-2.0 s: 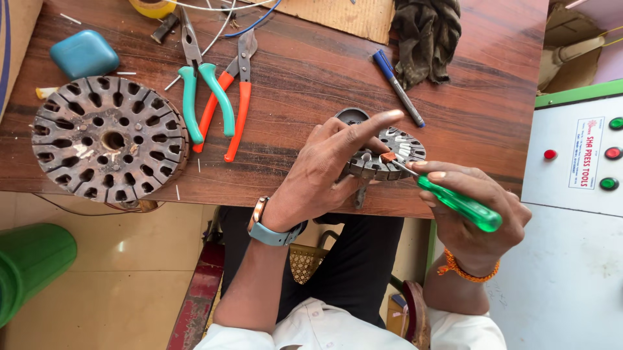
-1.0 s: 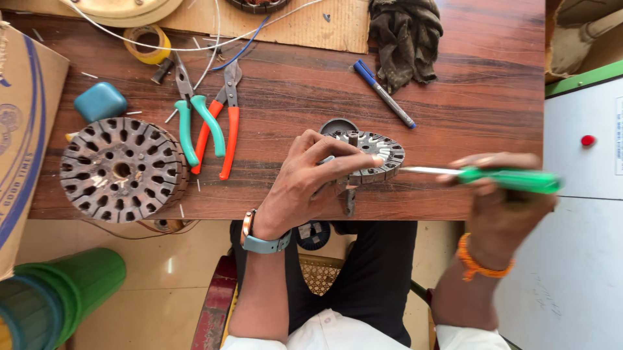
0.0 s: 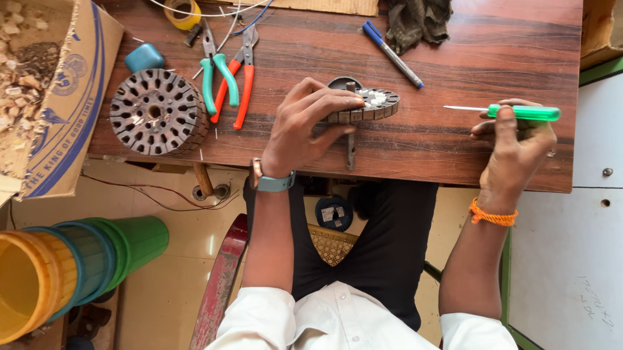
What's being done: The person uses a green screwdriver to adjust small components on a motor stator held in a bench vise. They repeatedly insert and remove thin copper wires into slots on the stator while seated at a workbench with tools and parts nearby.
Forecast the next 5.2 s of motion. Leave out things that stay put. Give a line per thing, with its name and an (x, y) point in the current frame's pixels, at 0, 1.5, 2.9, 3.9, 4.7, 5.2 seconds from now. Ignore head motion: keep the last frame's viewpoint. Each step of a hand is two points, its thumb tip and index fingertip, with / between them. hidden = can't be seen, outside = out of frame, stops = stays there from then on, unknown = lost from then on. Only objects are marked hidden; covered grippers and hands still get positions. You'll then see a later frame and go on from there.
green screwdriver: (504, 112) (372, 178) (387, 165) (481, 125) (474, 115) (474, 115)
thin motor stator with shaft and white slot liners: (357, 106) (347, 118) (348, 124) (351, 121) (353, 123) (356, 115)
left hand: (355, 131)/(360, 101) (351, 135)/(352, 110) (354, 137)/(353, 114) (349, 130)/(354, 90) (350, 126)/(349, 90) (354, 143)/(361, 140)
right hand: (506, 99)/(504, 101) (348, 167)/(368, 153) (366, 159)/(381, 146) (473, 118)/(475, 120) (353, 134)/(359, 128) (380, 155)/(378, 153)

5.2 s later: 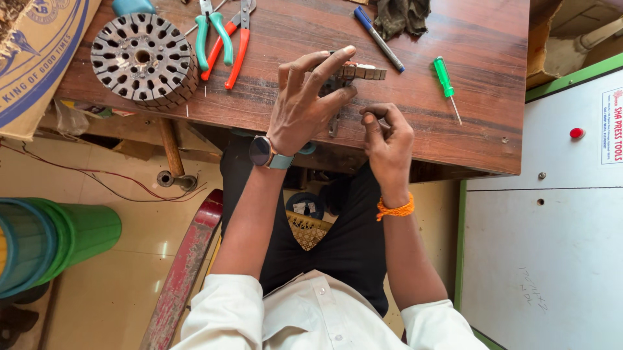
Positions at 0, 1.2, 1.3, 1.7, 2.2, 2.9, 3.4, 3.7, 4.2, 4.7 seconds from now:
left hand: (342, 100)/(350, 95) (341, 91)/(334, 91) (343, 89)/(333, 90) (339, 79)/(327, 71) (347, 81)/(341, 27) (347, 91)/(341, 97) (342, 91)/(331, 94) (343, 88)/(332, 90) (349, 83)/(353, 40) (349, 84)/(353, 55)
right hand: (365, 115)/(363, 114) (351, 46)/(360, 46) (351, 41)/(355, 42) (366, 38)/(364, 34) (373, 69)/(377, 65) (365, 133)/(362, 126) (365, 53)/(369, 59) (360, 28)/(362, 38) (380, 34)/(384, 35) (375, 65)/(378, 63)

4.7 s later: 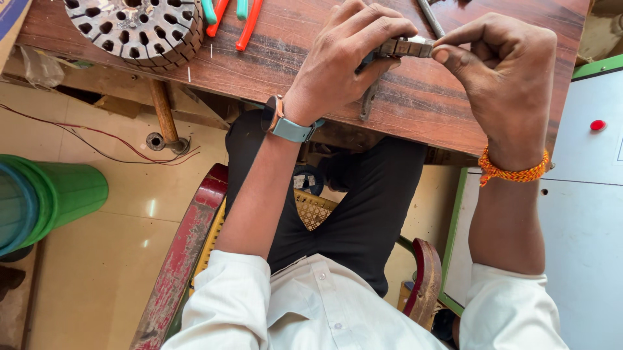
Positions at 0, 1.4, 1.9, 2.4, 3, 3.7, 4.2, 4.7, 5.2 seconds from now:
left hand: (393, 62)/(408, 28) (385, 68)/(372, 70) (384, 62)/(371, 65) (395, 53)/(407, 8) (393, 54)/(404, 23) (383, 67)/(371, 70) (389, 61)/(376, 63) (396, 59)/(408, 10) (389, 59)/(409, 24)
right hand: (436, 45)/(440, 42) (428, 50)/(435, 53) (417, 5)/(420, 8) (446, 13)/(453, 11) (420, 72)/(417, 68) (426, 74)/(435, 77) (419, 5)/(429, 11) (447, 1)/(456, 7) (419, 60)/(423, 62)

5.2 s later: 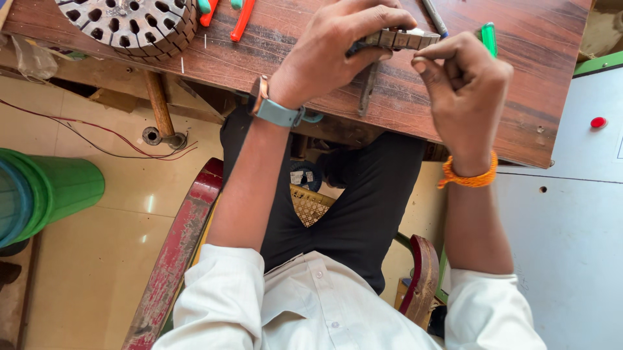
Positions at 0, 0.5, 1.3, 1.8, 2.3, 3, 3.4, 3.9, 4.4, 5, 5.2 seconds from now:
thin motor stator with shaft and white slot liners: (392, 39) (393, 33) (384, 26) (388, 28) (393, 29) (386, 23) (385, 21) (386, 21) (391, 21) stops
left hand: (386, 54)/(406, 18) (364, 69)/(386, 63) (383, 50)/(367, 49) (391, 45)/outside (389, 46)/(404, 0) (376, 52)/(367, 47) (381, 45)/(372, 42) (387, 41)/(375, 40) (387, 37)/outside (384, 41)/(406, 6) (385, 58)/(395, 52)
right hand: (416, 56)/(421, 58) (388, 98)/(382, 93) (421, 4)/(440, 15) outside (420, 50)/(423, 48) (419, 78)/(417, 77) outside/(437, 4) outside outside (396, 66)/(398, 64) (387, 79)/(393, 73)

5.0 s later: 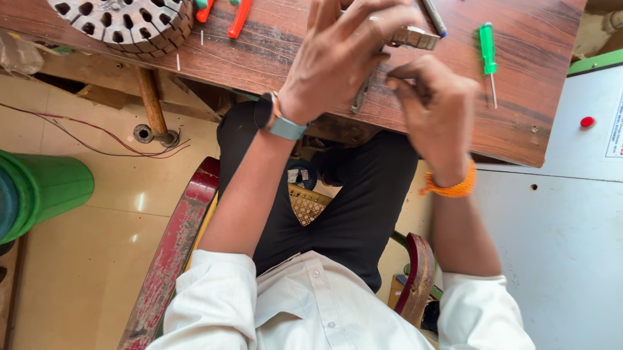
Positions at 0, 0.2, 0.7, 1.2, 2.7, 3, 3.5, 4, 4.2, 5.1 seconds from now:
left hand: (382, 52)/(406, 20) (383, 69)/(394, 65) (379, 52)/(364, 54) (383, 50)/(377, 51) (390, 75)/(397, 72) (389, 52)/(374, 52) (394, 50)/(376, 55) (393, 38)/outside (386, 34)/outside (379, 33)/(400, 4)
right hand: (395, 77)/(397, 76) (386, 89)/(391, 84) (433, 33)/(440, 34) unknown

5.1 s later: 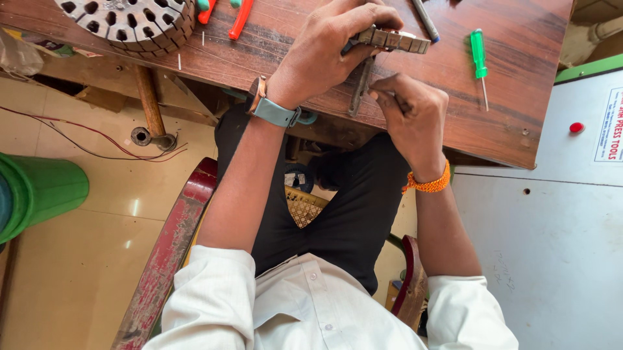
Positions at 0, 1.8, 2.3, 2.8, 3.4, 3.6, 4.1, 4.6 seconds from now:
left hand: (373, 46)/(392, 19) (388, 62)/(387, 26) (387, 52)/(395, 22) (375, 51)/(407, 24) (373, 57)/(364, 54) (376, 56)/(364, 54) (384, 59)/(372, 61) (388, 57)/(399, 12)

